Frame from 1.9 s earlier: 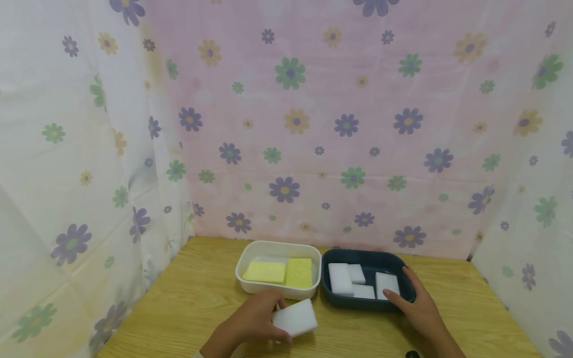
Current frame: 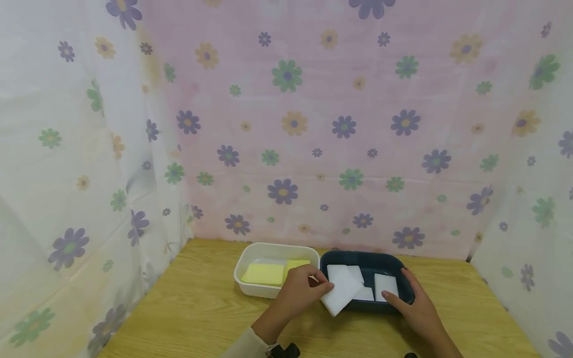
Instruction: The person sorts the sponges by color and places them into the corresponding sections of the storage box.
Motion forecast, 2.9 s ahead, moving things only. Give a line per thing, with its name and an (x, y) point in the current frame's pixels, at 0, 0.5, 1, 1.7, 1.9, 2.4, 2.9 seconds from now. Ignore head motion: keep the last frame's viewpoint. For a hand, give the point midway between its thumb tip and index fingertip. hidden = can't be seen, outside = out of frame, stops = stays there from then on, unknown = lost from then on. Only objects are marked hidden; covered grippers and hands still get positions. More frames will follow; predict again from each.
white sponge: (342, 290) (353, 282) (360, 274) (362, 277) (364, 279) stops
left hand: (324, 284) (336, 278) (344, 273) (349, 280) stops

